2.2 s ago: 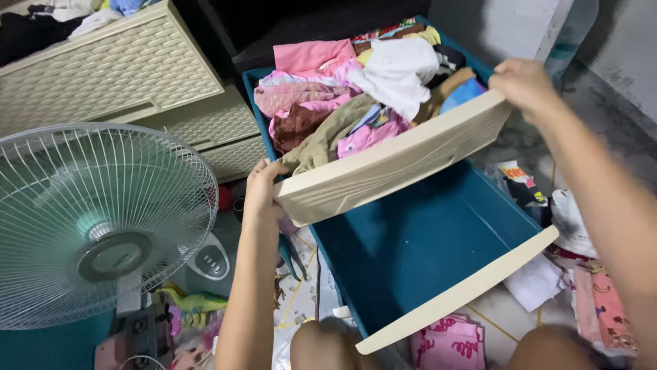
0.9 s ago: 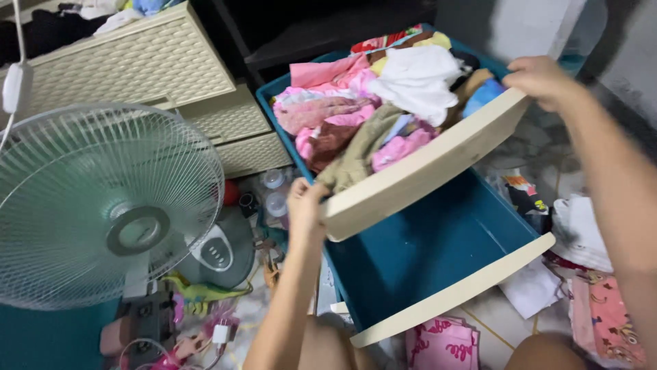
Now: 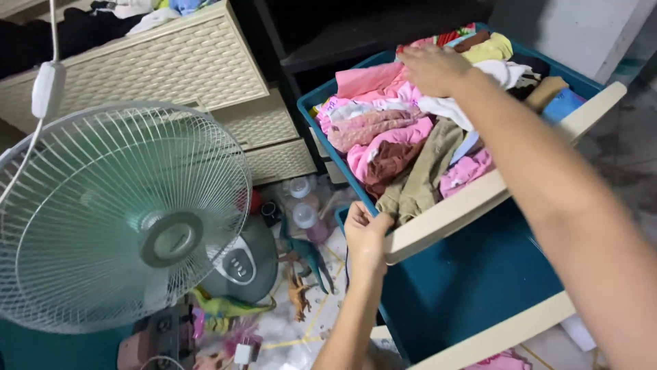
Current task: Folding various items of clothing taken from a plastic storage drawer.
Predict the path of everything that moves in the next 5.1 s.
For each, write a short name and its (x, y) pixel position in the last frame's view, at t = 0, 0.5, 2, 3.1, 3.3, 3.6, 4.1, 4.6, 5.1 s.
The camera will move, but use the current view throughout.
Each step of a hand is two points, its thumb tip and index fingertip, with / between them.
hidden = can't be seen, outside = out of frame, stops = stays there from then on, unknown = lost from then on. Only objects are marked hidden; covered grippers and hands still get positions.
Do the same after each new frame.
teal drawer of clothes with cream front: (457, 142) (445, 142) (450, 131) (452, 148) (447, 149) (442, 145) (446, 163) (454, 177) (472, 170)
red patterned garment: (439, 40) (452, 40) (424, 46) (435, 75) (437, 87) (471, 83) stops
left hand: (388, 215)/(375, 216) (380, 216)/(368, 216) (378, 216)/(364, 216) (366, 212)/(356, 213) (359, 215)/(349, 214) (362, 222)/(350, 222) (357, 235)/(344, 234) (348, 244)/(341, 240) (353, 243)/(330, 223)
right hand: (405, 74)/(401, 54) (403, 77)/(430, 74) (434, 34)/(457, 24) (450, 78)/(438, 63) (443, 95)/(436, 83) (451, 61)/(458, 48) (561, 128)/(560, 116) (563, 150)/(562, 141) (606, 187)/(633, 150)

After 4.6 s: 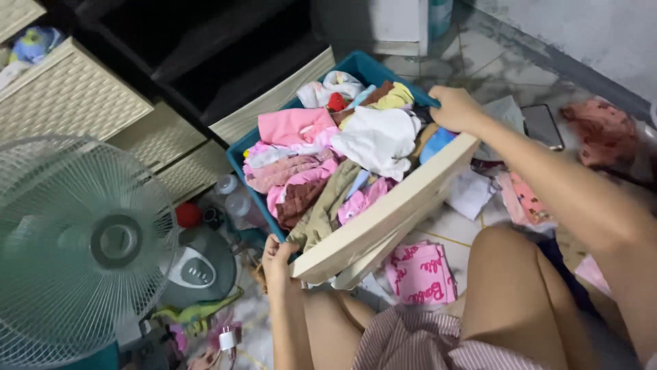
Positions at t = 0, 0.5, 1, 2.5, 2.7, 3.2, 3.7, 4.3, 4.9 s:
teal drawer of clothes with cream front: (354, 168) (352, 174) (352, 174) (358, 162) (355, 160) (371, 164) stops
small white garment: (378, 138) (378, 138) (378, 138) (378, 138) (378, 138) (378, 138) (394, 129) (523, 244) (512, 262)
left hand: (294, 246)/(286, 245) (294, 248)/(269, 239) (403, 263)/(390, 237) (373, 239)/(371, 227) (385, 232)/(384, 221) (297, 182)/(291, 171) (385, 155)/(381, 138) (503, 261)/(508, 254) (474, 253)/(469, 241)
right hand: (434, 111)/(432, 103) (456, 144)/(463, 113) (454, 274)/(462, 243) (460, 277)/(465, 249) (467, 280)/(469, 254) (467, 261)/(469, 238) (477, 277)/(480, 252) (503, 272)/(506, 260) (553, 304)/(545, 293)

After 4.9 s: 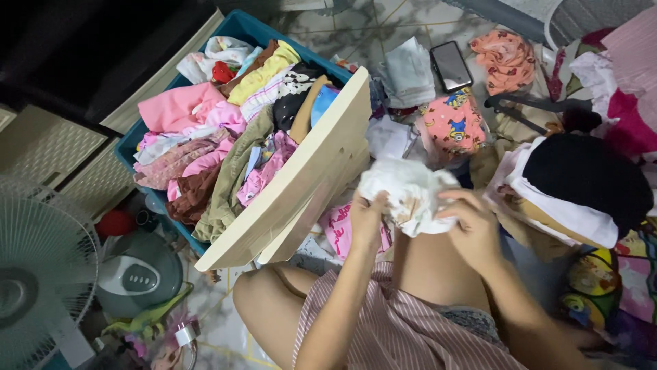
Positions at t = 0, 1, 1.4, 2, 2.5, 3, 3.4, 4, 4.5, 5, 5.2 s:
small white garment: (409, 195) (431, 198) (429, 201) (434, 202) (432, 203) (436, 212) (440, 215) (461, 221) (517, 253) (546, 263) (543, 263)
left hand: (387, 194)/(381, 183) (412, 214)/(404, 201) (415, 202)/(406, 197) (428, 210)/(421, 186) (406, 208)/(400, 202) (414, 232)/(404, 200) (423, 208)/(409, 201) (435, 220)/(439, 208) (441, 210)/(440, 190) (460, 221)/(463, 200) (472, 235)/(477, 208)
right hand: (452, 222)/(443, 215) (427, 230)/(440, 198) (440, 220)/(447, 200) (426, 214)/(441, 188) (409, 233)/(429, 193) (454, 225)/(448, 221) (455, 218)/(464, 214) (476, 222)/(477, 203) (529, 260)/(529, 257) (565, 268)/(575, 270) (558, 276)/(581, 263)

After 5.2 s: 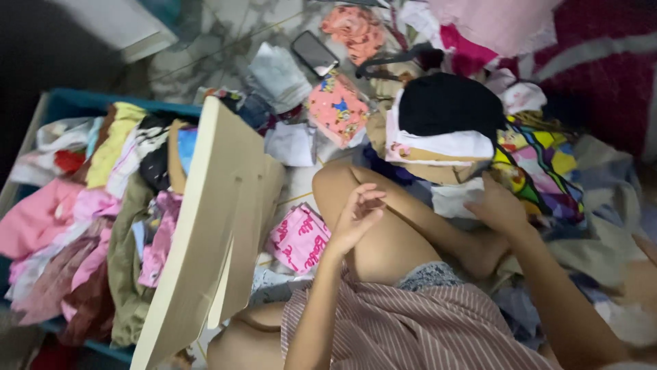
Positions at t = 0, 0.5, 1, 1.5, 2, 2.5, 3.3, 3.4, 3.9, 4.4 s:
khaki shorts: (129, 262) (129, 262) (129, 262) (111, 258) (106, 248) (30, 294) (81, 275) (116, 243) (309, 229) (266, 225)
left hand: (380, 213)/(373, 186) (304, 239)/(285, 205) (110, 333)/(71, 321) (111, 324)/(91, 325) (54, 292)/(62, 300) outside outside outside/(2, 243) (277, 226)/(221, 207) (253, 234)/(217, 215)
right hand: (468, 204)/(479, 184) (329, 220)/(321, 200) (175, 252)/(148, 240) (115, 283)/(97, 275) (132, 280)/(125, 268) (134, 288)/(132, 266) (189, 262)/(181, 206) (240, 310)/(197, 250) (320, 217)/(304, 180) (301, 244)/(273, 183)

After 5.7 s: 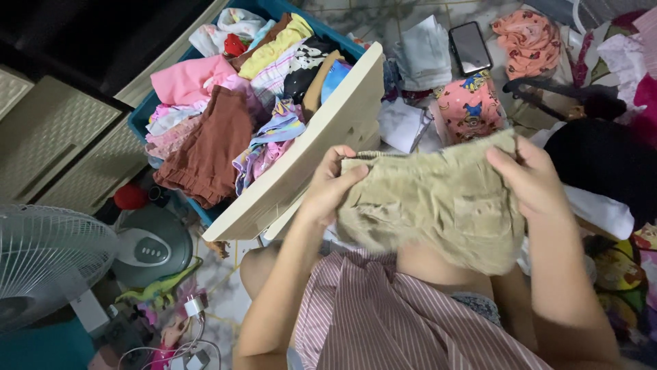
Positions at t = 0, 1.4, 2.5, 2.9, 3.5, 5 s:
khaki shorts: (433, 203) (455, 209) (427, 216) (425, 215) (434, 194) outside
left hand: (364, 168)/(354, 156) (429, 223)/(435, 197) (381, 195)/(404, 195) (399, 198)/(387, 195) (411, 175)/(406, 167) (410, 165)/(406, 139)
right hand: (489, 152)/(486, 142) (506, 183)/(484, 175) (448, 198)/(448, 208) (440, 200)/(456, 208) (460, 184)/(461, 167) outside

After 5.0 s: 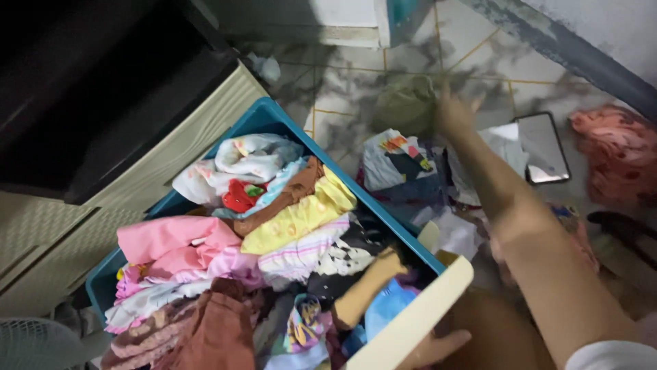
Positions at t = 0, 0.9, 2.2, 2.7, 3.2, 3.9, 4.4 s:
khaki shorts: (408, 105) (416, 281) stops
rust-brown shorts: (210, 334) (210, 334) outside outside outside outside outside
left hand: outside/(457, 354) outside outside outside outside outside outside
right hand: (442, 109)/(446, 86) (438, 358)/(438, 303) outside outside outside outside outside

